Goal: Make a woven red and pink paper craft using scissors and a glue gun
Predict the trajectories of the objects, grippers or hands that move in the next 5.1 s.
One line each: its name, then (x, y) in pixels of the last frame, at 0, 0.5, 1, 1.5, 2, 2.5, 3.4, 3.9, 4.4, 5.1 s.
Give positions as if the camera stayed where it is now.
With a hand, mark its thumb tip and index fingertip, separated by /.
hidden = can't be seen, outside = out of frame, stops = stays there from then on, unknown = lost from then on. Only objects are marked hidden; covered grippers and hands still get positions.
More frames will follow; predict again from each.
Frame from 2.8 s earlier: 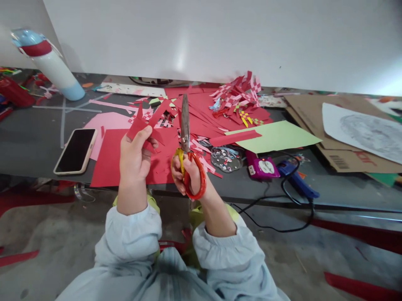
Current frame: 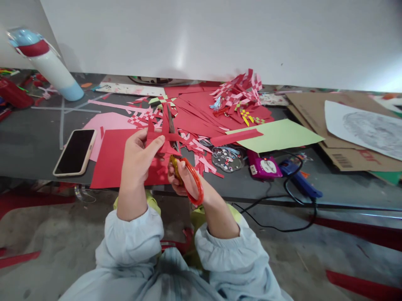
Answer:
scissors with red and yellow handles: (175, 148) (173, 151) (173, 154) (172, 156) (169, 155) (169, 155) (168, 153) (187, 147) (211, 140) (221, 139)
woven red paper piece: (160, 134) (157, 137) (156, 137) (153, 142) (152, 143) (153, 143) (152, 144) (153, 144) (173, 158) (168, 146)
left hand: (167, 136)/(164, 135) (161, 138)/(159, 138) (160, 141)/(158, 142) (158, 137)/(156, 137) (159, 138)/(156, 138) (159, 138)/(157, 139) (159, 138)/(156, 140) (163, 138)/(159, 140) (183, 156)/(180, 149) (165, 141)/(160, 132)
right hand: (179, 161)/(175, 176) (176, 163)/(176, 177) (173, 164)/(176, 178) (174, 167)/(175, 180) (172, 167)/(174, 181) (173, 165)/(173, 181) (168, 169)/(175, 185) (188, 149)/(180, 170) (185, 158)/(199, 158) (194, 150)/(204, 156)

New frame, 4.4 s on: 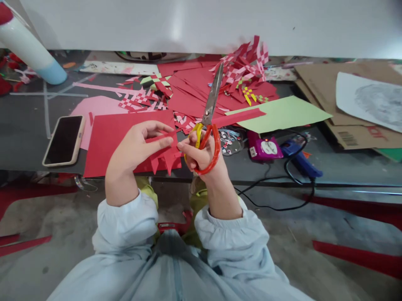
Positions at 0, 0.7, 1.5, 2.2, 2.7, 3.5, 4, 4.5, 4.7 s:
scissors with red and yellow handles: (207, 120) (217, 119) (219, 119) (217, 118) (213, 119) (218, 120) (221, 122) stops
woven red paper piece: (166, 143) (160, 130) (162, 134) (162, 132) (164, 134) (154, 125) (153, 141) (132, 152) (137, 154)
left hand: (175, 140)/(173, 133) (157, 125)/(150, 115) (157, 130)/(153, 120) (158, 131)/(153, 119) (164, 132)/(158, 121) (147, 124)/(144, 120) (147, 137)/(156, 135) (129, 154)/(126, 151) (136, 157)/(132, 153)
right hand: (178, 142)/(194, 142) (188, 134)/(200, 140) (182, 139)/(201, 139) (187, 134)/(199, 140) (178, 138)/(196, 140) (184, 140)/(201, 140) (186, 142)/(204, 142) stops

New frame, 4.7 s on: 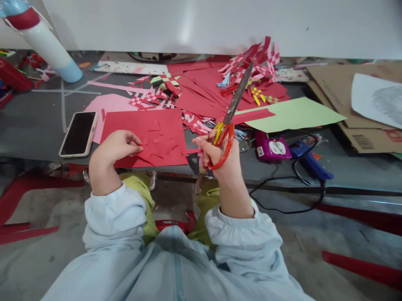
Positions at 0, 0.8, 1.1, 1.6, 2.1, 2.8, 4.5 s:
scissors with red and yellow handles: (228, 119) (237, 119) (233, 118) (235, 119) (245, 120) (226, 120) (115, 114)
woven red paper piece: (145, 148) (159, 136) (127, 128) (143, 127) (173, 132) (153, 132) hidden
left hand: (143, 152)/(141, 147) (149, 132)/(156, 131) (118, 125)/(121, 121) (139, 121)/(142, 120) (169, 127)/(174, 126) (148, 128)/(150, 123) (110, 126)/(116, 132)
right hand: (195, 138)/(210, 139) (200, 136)/(216, 139) (198, 138)/(213, 139) (199, 138)/(214, 140) (206, 137)/(221, 139) (193, 139)/(209, 140) (124, 121)/(127, 112)

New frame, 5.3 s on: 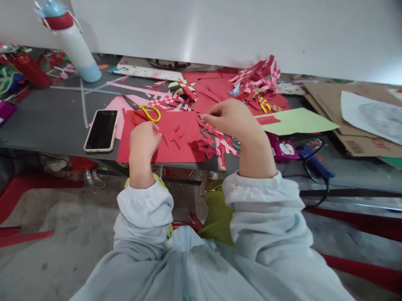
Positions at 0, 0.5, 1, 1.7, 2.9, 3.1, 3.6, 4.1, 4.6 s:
woven red paper piece: (163, 134) (172, 134) (192, 135) (194, 134) (192, 128) (189, 129) (179, 128) (189, 132) (192, 132)
left hand: (158, 134)/(158, 130) (168, 137)/(166, 131) (193, 136)/(187, 136) (197, 132)/(187, 132) (189, 129)/(182, 135) (183, 129)/(178, 134) (177, 122)/(171, 123) (191, 122)/(185, 124) (194, 122)/(189, 125)
right hand: (203, 118)/(207, 127) (196, 129)/(195, 131) (194, 124)/(195, 129) (195, 126)/(201, 133) (200, 125)/(201, 128) (200, 126)/(199, 130) (246, 116)/(241, 118) (254, 138)/(246, 137) (262, 131)/(254, 131)

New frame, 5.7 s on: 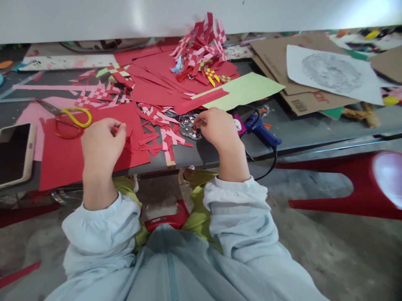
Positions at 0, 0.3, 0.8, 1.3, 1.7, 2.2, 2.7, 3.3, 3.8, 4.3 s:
tiny craft embellishment: hidden hidden hidden hidden hidden (192, 117) (154, 128) (150, 130) stops
left hand: (123, 127)/(123, 130) (123, 127)/(124, 130) (124, 127)/(123, 131) (124, 128)/(124, 131) (125, 127)/(124, 131) (126, 125)/(125, 129) (156, 131)/(153, 135) (152, 132)/(148, 134) (149, 130)/(146, 134) (151, 134)/(146, 134)
right hand: (200, 123)/(194, 125) (201, 124)/(193, 126) (200, 125)/(192, 127) (199, 129)/(191, 130) (196, 131)/(188, 133) (195, 119)/(192, 120) (148, 128)/(155, 129) (143, 133)/(154, 130) (152, 131)/(151, 132) (154, 131)/(152, 132)

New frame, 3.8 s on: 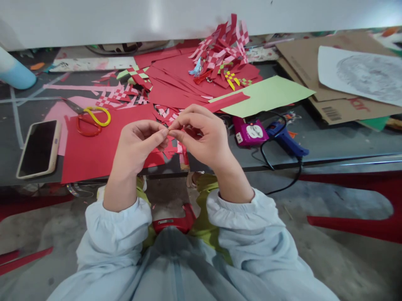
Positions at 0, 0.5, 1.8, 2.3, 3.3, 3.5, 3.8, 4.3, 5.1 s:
tiny craft embellishment: (168, 130) (169, 131) (173, 134) (172, 134) (170, 131) (171, 131) hidden hidden (156, 132)
left hand: (168, 132)/(165, 135) (170, 135)/(165, 136) (175, 135)/(170, 136) (175, 135)/(169, 135) (172, 131)/(167, 134) (173, 133)/(168, 135) (168, 129)/(164, 132) (167, 130)/(162, 133) (159, 133)/(156, 135)
right hand: (171, 132)/(169, 133) (173, 133)/(171, 134) (179, 134)/(187, 145) (177, 137)/(183, 143) (176, 132)/(171, 134) (175, 133)/(174, 135) (182, 126)/(183, 129) (180, 128)/(181, 128) (161, 134)/(158, 134)

